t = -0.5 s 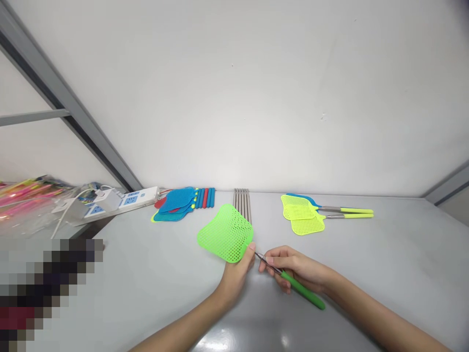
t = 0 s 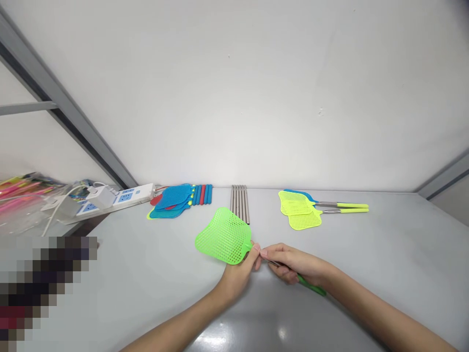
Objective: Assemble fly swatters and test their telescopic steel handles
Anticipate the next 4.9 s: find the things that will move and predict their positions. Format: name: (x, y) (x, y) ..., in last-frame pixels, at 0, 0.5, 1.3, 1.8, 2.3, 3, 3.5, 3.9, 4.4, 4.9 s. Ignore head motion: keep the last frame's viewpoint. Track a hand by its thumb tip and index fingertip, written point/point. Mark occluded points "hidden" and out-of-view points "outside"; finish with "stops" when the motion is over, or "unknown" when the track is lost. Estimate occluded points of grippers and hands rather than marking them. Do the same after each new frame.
green fly swatter with telescopic handle: (245, 245) (244, 247) (240, 245) (235, 242) (238, 246) (238, 247) (240, 246) (239, 247) (239, 245) (238, 243)
left hand: (260, 244)/(256, 267) (261, 245)/(256, 262) (254, 241)/(252, 255) (247, 235)/(244, 256) (254, 241)/(250, 259) (252, 241)/(252, 260) (253, 242)/(253, 260) (253, 242)/(251, 262) (250, 238)/(249, 262) (250, 237)/(248, 255)
right hand: (263, 251)/(259, 271) (261, 253)/(261, 267) (261, 252)/(260, 265) (251, 248)/(250, 261) (254, 250)/(254, 263) (254, 250)/(255, 264) (256, 254)/(259, 265) (255, 253)/(258, 265) (251, 251)/(253, 266) (255, 251)/(260, 259)

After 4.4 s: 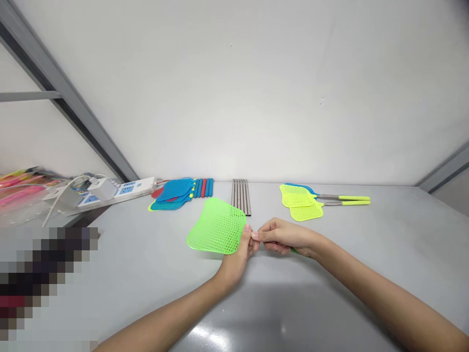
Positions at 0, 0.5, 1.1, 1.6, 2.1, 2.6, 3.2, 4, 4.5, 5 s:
left hand: (251, 224)/(250, 248) (251, 223)/(249, 242) (257, 232)/(256, 250) (255, 228)/(254, 253) (256, 226)/(252, 257) (246, 221)/(245, 248) (257, 227)/(255, 251) stops
right hand: (252, 236)/(254, 252) (256, 236)/(261, 245) (259, 242)/(264, 251) (257, 238)/(266, 248) (258, 235)/(271, 246) (260, 238)/(259, 238) (262, 234)/(278, 243) (262, 232)/(283, 244) (262, 235)/(265, 251) (260, 239)/(266, 252)

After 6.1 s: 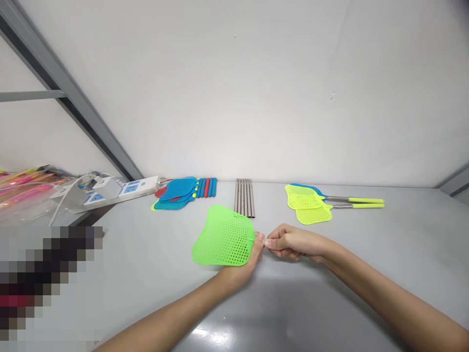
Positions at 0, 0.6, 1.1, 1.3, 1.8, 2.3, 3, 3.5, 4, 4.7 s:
green fly swatter with telescopic handle: (248, 239) (246, 234) (246, 232) (247, 232) (248, 234) (242, 228) (241, 229) (240, 223) (239, 223) (245, 233)
left hand: (266, 235)/(257, 256) (261, 230)/(253, 253) (261, 227)/(256, 253) (262, 228)/(258, 253) (264, 232)/(263, 252) (250, 224)/(255, 244) (249, 222)/(255, 241) (242, 220)/(253, 241) (244, 217)/(249, 239) (259, 229)/(258, 247)
right hand: (264, 247)/(285, 254) (265, 241)/(276, 260) (266, 239)/(272, 255) (265, 238)/(264, 250) (266, 239)/(266, 254) (266, 230)/(263, 249) (268, 238)/(266, 255) (269, 227)/(266, 248) (270, 234)/(268, 248) (268, 243)/(275, 257)

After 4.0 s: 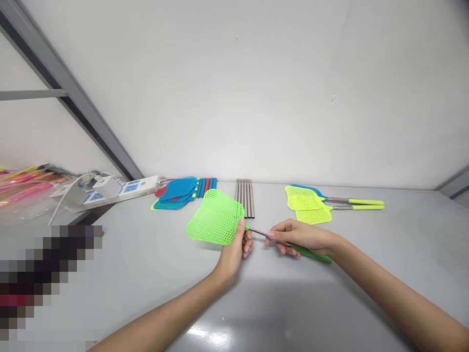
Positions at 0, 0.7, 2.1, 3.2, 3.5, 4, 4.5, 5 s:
green fly swatter with telescopic handle: (238, 224) (244, 234) (239, 224) (241, 225) (240, 224) (239, 224) (239, 223) (241, 234)
left hand: (243, 218)/(248, 240) (258, 231)/(257, 248) (252, 224)/(256, 246) (254, 227)/(255, 249) (252, 225)/(259, 248) (252, 226)/(257, 250) (252, 224)/(255, 248) (263, 230)/(258, 258)
right hand: (269, 235)/(267, 249) (267, 244)/(274, 258) (259, 234)/(270, 249) (261, 234)/(270, 255) (263, 236)/(266, 249) (263, 237)/(266, 249) (263, 237)/(268, 250) (265, 247)/(265, 258)

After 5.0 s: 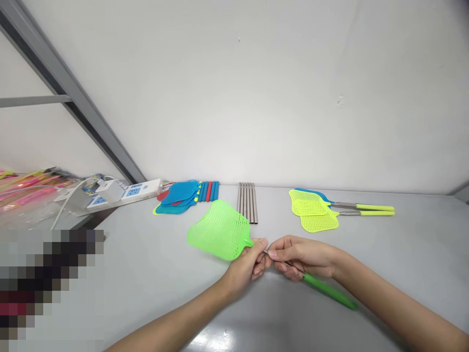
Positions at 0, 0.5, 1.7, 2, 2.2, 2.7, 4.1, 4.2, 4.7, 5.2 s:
green fly swatter with telescopic handle: (245, 242) (244, 256) (244, 255) (245, 254) (245, 255) (245, 254) (243, 257) (244, 257) (243, 254) (241, 252)
left hand: (267, 238)/(262, 267) (276, 242)/(266, 276) (269, 242)/(269, 279) (271, 242)/(269, 279) (271, 242)/(266, 279) (269, 241)/(268, 278) (269, 243)/(269, 276) (269, 244)/(269, 276) (269, 241)/(265, 276) (265, 238)/(261, 269)
right hand: (270, 257)/(270, 268) (271, 265)/(272, 280) (269, 260)/(272, 282) (272, 264)/(272, 282) (271, 261)/(269, 281) (270, 259)/(270, 281) (275, 266)/(280, 279) (275, 265)/(279, 280) (275, 263)/(276, 278) (278, 260)/(279, 277)

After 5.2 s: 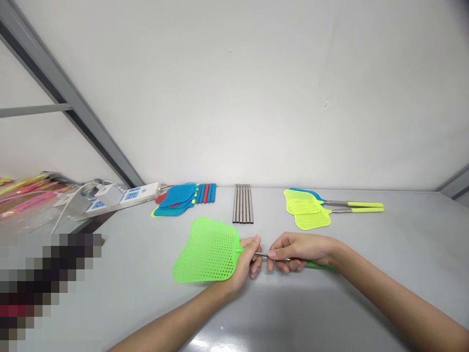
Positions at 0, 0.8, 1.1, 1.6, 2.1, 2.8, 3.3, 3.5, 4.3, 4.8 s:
green fly swatter with telescopic handle: (236, 250) (235, 252) (235, 249) (235, 243) (237, 244) (237, 243) (238, 245) (237, 242) (230, 238) (216, 250)
left hand: (259, 236)/(256, 265) (260, 238)/(262, 270) (258, 236)/(257, 265) (252, 229)/(256, 251) (256, 232)/(257, 254) (256, 231)/(256, 256) (258, 232)/(256, 256) (256, 230)/(254, 254) (247, 225)/(248, 247) (267, 242)/(263, 270)
right hand: (271, 256)/(272, 272) (269, 259)/(266, 276) (267, 258)/(264, 273) (271, 257)/(266, 261) (271, 254)/(261, 261) (274, 254)/(271, 263) (273, 253)/(268, 263) (272, 252)/(268, 262) (289, 257)/(273, 255) (280, 261)/(273, 267)

